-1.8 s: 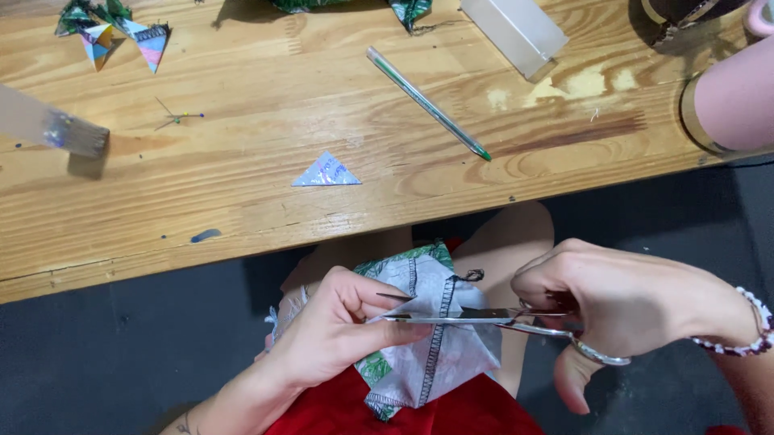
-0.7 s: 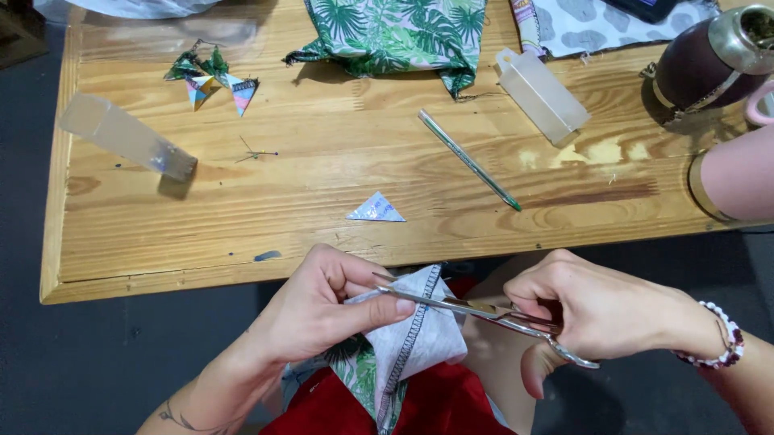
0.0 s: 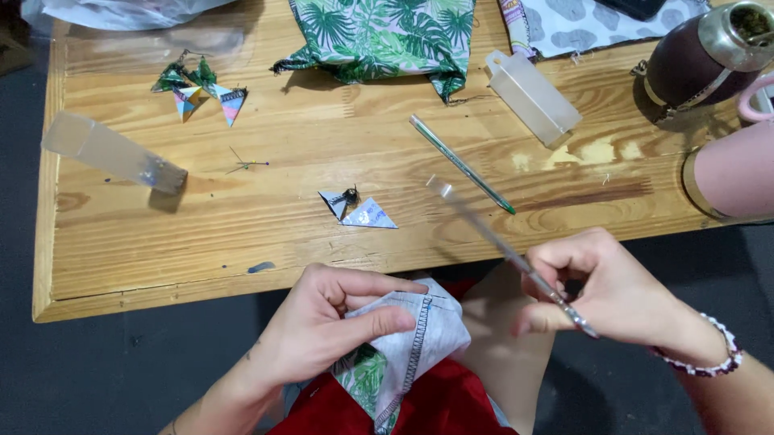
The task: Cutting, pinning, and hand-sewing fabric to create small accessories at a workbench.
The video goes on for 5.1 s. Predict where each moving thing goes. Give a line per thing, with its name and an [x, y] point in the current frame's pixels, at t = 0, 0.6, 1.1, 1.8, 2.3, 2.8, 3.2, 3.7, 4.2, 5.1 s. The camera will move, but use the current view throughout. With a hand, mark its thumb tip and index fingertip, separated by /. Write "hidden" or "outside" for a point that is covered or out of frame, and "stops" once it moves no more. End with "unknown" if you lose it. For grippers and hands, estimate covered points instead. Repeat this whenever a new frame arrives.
metal scissors: [520, 263] [534, 173] stops
white and leaf-print fabric pouch: [399, 350] [408, 348] [374, 354] [335, 381] [288, 403] [272, 413] [271, 414] [349, 378] [441, 331] [511, 393]
left hand: [410, 323]/[428, 291] [427, 331]/[428, 328] [418, 346]/[422, 337] [401, 369]/[403, 353] [377, 384]/[383, 364] [370, 392]/[378, 375] [372, 395]/[378, 374] [375, 358]/[377, 343] [451, 275]/[447, 258] [458, 368]/[464, 327]
right hand: [511, 328]/[567, 303] [576, 213]/[577, 190] [336, 224]/[303, 205] [239, 184]/[259, 159] [165, 116]/[170, 115] [93, 102]/[83, 114] [65, 106]/outside [409, 342]/[405, 318] [423, 404]/[444, 343] [530, 301]/[520, 279]

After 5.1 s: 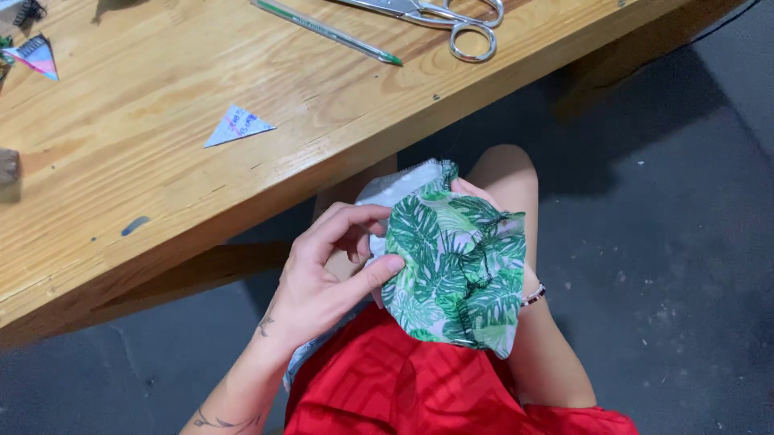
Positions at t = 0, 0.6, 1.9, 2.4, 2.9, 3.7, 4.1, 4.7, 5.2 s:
white and leaf-print fabric pouch: [450, 260] [582, 205] [676, 168] hidden hidden hidden hidden hidden hidden
gray-spotted and leaf-print fabric pouch: outside outside outside outside outside outside outside [645, 166] [556, 264]
left hand: [399, 261]/[393, 217] [386, 249]/[389, 234] [410, 221]/[413, 217] unknown
right hand: [482, 183]/[468, 167] [506, 208]/[498, 198] [712, 206]/[706, 189] unknown

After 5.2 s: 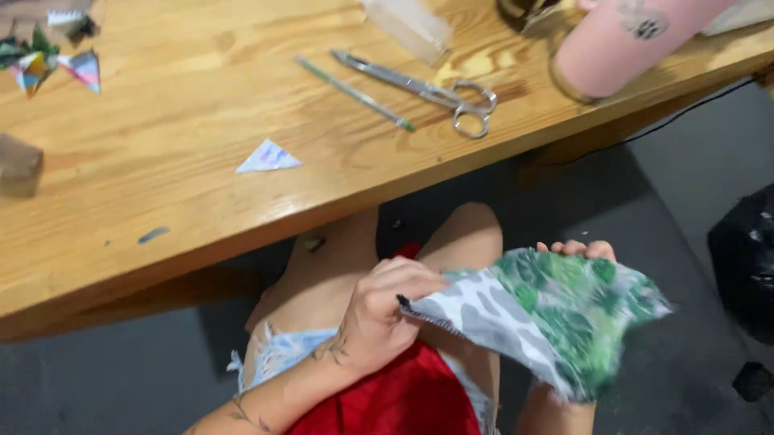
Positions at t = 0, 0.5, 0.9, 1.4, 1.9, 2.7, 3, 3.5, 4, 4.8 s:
gray-spotted and leaf-print fabric pouch: [544, 312] [470, 287] [444, 285] [445, 278] [460, 337] [569, 302] [461, 304] [380, 344] [328, 321] [292, 188]
left hand: [431, 293]/[448, 289] [419, 291]/[425, 291] [414, 295]/[417, 295] [440, 301]/[426, 283] [445, 312]/[426, 323] [559, 299]/[543, 281] [458, 308]/[443, 284] [344, 303]/[332, 301] [296, 298]/[290, 281] [268, 199]/[276, 178]
right hand: [622, 265]/[603, 250] [600, 256]/[594, 254] [455, 282]/[452, 249] [467, 273]/[454, 258] [468, 372]/[454, 349] [588, 282]/[581, 288] [487, 264]/[487, 265] [375, 303]/[383, 292] [349, 286]/[359, 279] [317, 171]/[330, 162]

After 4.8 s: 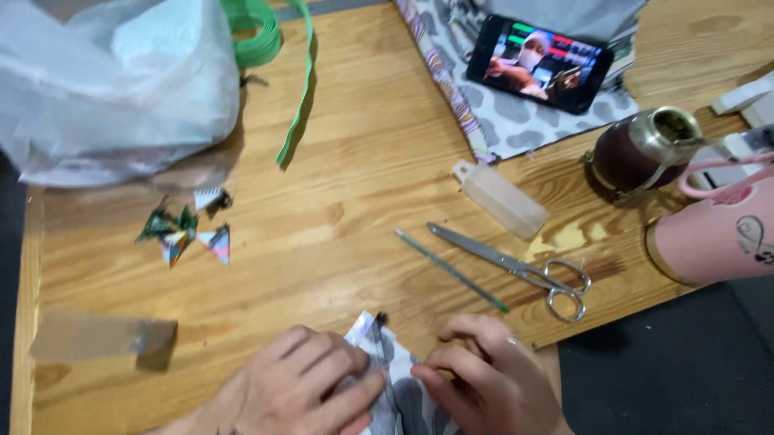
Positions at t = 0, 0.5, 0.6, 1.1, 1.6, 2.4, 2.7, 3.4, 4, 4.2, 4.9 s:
gray-spotted and leaf-print fabric pouch: [393, 387] [395, 357] [396, 361] [404, 384] [403, 399] [402, 403] [402, 397] [382, 401] [367, 401] [382, 411] [384, 420]
paper triangle template: [360, 326] [360, 326] [360, 326] [359, 329] [364, 320] [360, 313] [357, 310] [368, 349] [355, 346] [370, 341] [370, 341]
left hand: [373, 404]/[378, 374] [357, 388]/[391, 376] [358, 390]/[391, 377] [358, 394]/[386, 382] [350, 410]/[377, 392] [358, 398]/[386, 357] [370, 403]/[371, 365] [359, 402]/[335, 401] [357, 419]/[314, 390] [354, 433]/[300, 396] [340, 407]/[309, 408]
right hand: [416, 368]/[430, 361] [410, 359]/[421, 358] [410, 364]/[424, 361] [387, 339]/[367, 328] [375, 320]/[358, 296] [373, 317]/[352, 292] [368, 302]/[350, 278] [400, 362]/[381, 353] [387, 362]/[363, 337] [404, 368]/[407, 322] [427, 381]/[448, 365]

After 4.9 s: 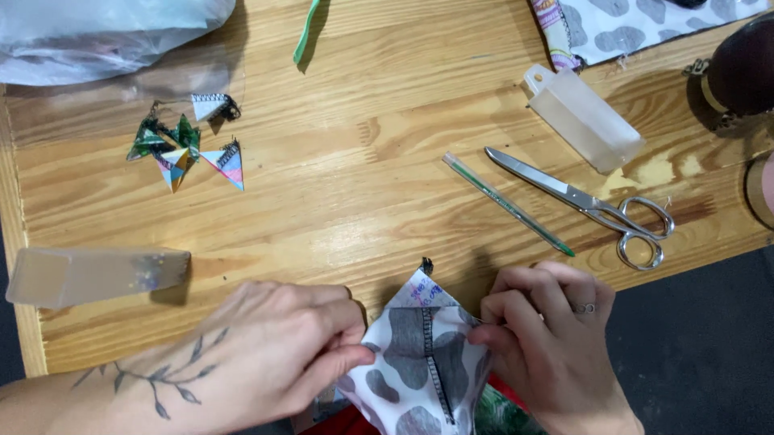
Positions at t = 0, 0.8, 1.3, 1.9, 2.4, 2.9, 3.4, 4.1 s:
gray-spotted and leaf-print fabric pouch: [421, 369] [422, 368] [420, 364] [417, 356] [400, 361] [401, 362] stops
paper triangle template: [421, 294] [421, 283] [412, 284] [407, 285] [409, 282] [407, 281] [409, 284] [419, 286]
left hand: [373, 354]/[338, 352] [361, 355]/[409, 312] [368, 358]/[403, 316] [379, 369]/[404, 313] [392, 316]/[398, 289] [392, 318]/[407, 292] [393, 329]/[408, 289] [390, 350]/[410, 293]
right hand: [469, 331]/[492, 314] [463, 327]/[438, 291] [461, 333]/[434, 291] [459, 326]/[433, 291] [462, 335]/[434, 292] [460, 346]/[434, 292] [465, 341]/[435, 292] [459, 331]/[447, 304]

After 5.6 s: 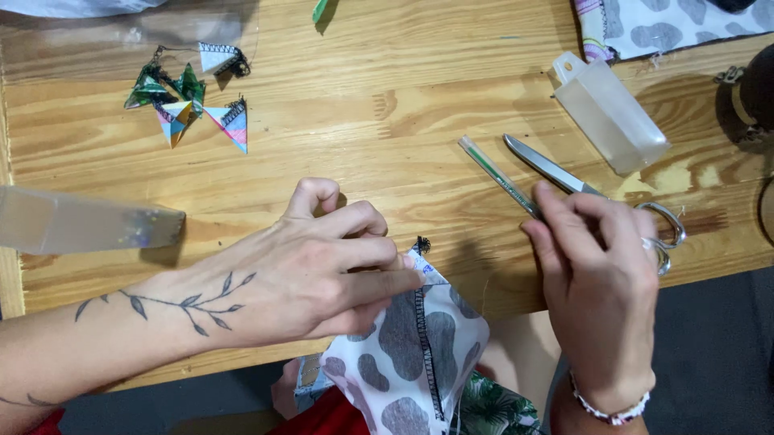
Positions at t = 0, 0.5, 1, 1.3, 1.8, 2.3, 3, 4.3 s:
metal scissors: [585, 193] [585, 193] [585, 193] [585, 193] [585, 193] [585, 193] [585, 193] [611, 218]
gray-spotted and leaf-print fabric pouch: [411, 360] [397, 361] [380, 366] [380, 365] [400, 358] [402, 360] [423, 341] outside
paper triangle template: [423, 269] [415, 271] [406, 267] [410, 267] [422, 268] [424, 269] [440, 256] [433, 121]
green ballpoint pen: [520, 198] [536, 347] [473, 363] [470, 365] [535, 338] [539, 339] [652, 322] [525, 236]
left hand: [393, 305]/[419, 280] [390, 257]/[415, 275] [387, 261]/[408, 273] [391, 266]/[411, 272] [396, 262]/[416, 272] [401, 266]/[421, 274] [417, 321]/[414, 260] [478, 428]/[464, 418]
right hand: [532, 221]/[544, 185] [469, 338]/[485, 327] [424, 345]/[428, 328] [426, 349]/[426, 332] [468, 320]/[475, 316] [474, 324]/[483, 317] [579, 289]/[594, 291] [663, 278]/[669, 245]

